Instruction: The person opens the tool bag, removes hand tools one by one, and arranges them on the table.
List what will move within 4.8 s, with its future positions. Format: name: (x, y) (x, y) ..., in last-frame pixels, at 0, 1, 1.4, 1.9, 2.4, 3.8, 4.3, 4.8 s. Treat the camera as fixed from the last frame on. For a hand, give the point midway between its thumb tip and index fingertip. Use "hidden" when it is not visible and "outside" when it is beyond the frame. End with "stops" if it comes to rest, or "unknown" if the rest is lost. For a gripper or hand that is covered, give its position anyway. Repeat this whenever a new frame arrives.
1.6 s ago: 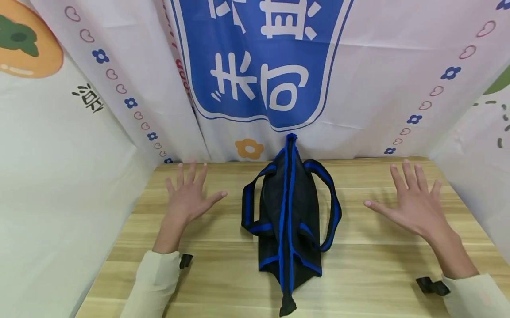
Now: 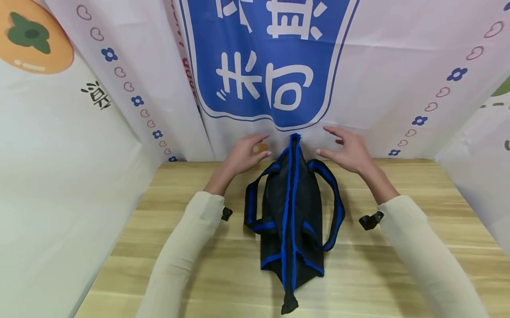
left hand: (263, 144) (284, 139) (285, 140) (284, 140) stops
right hand: (313, 138) (294, 136) (293, 137) (291, 137) (289, 137) (287, 136) (286, 139) (288, 142)

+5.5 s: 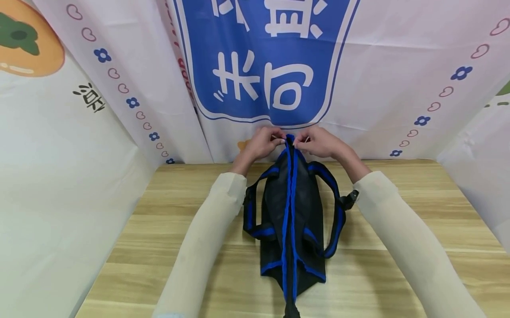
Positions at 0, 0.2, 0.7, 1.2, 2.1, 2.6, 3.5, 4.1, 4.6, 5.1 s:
left hand: (278, 140) (278, 140) (276, 140) (277, 140) (276, 139) (275, 139) (276, 139) (277, 138) (281, 153) (283, 173)
right hand: (289, 147) (290, 152) (290, 155) (288, 155) (291, 176) (292, 189) (291, 238) (295, 228) (288, 186) (295, 185)

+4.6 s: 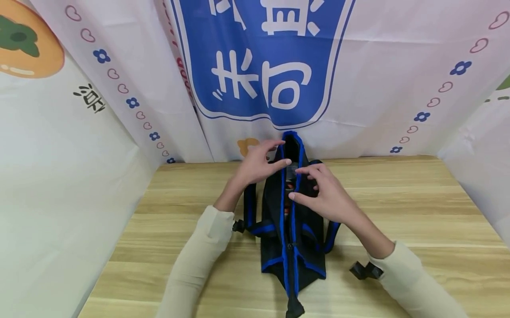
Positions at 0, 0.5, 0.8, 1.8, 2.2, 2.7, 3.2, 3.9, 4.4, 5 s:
left hand: (280, 152) (282, 171) (275, 180) (241, 182) (238, 181) (243, 178) (249, 180) stops
right hand: (287, 184) (294, 183) (306, 185) (337, 189) (342, 189) (338, 189) (328, 190) (309, 176) (286, 181) (282, 195)

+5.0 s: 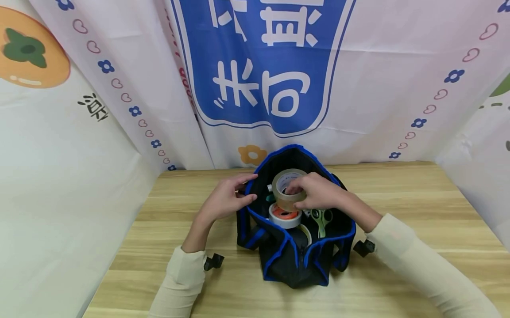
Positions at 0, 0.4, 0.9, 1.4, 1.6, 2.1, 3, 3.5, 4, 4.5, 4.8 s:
wide roll of clear packing tape: (291, 189) (291, 189) (295, 175) (328, 154) (342, 155) (361, 158) (366, 176) stops
right hand: (283, 200) (282, 201) (291, 184) (325, 167) (339, 166) (358, 170) (363, 183) (348, 167) (313, 170) (288, 187) (281, 202)

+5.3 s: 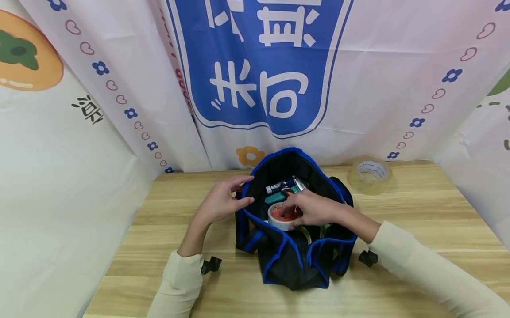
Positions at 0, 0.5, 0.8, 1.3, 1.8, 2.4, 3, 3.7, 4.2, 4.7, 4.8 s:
white tape roll with red-printed core: (284, 216) (284, 214) (286, 198) (316, 167) (360, 154) (391, 154) (407, 164) (398, 169) stops
right hand: (277, 221) (278, 222) (281, 209) (311, 181) (353, 168) (387, 166) (401, 170) (390, 175) (385, 164) (361, 158) (355, 159)

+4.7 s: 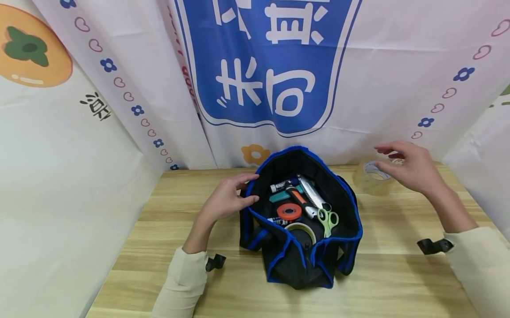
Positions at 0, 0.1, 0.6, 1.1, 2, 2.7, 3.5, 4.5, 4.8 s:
white tape roll with yellow core: (300, 236) (300, 236) (300, 236) (300, 236) (301, 235) (298, 225) (340, 181) (408, 178) (419, 184)
right hand: (368, 157) (362, 158) (330, 163) (295, 187) (290, 222) (293, 210) (343, 168) (411, 169) (423, 174)

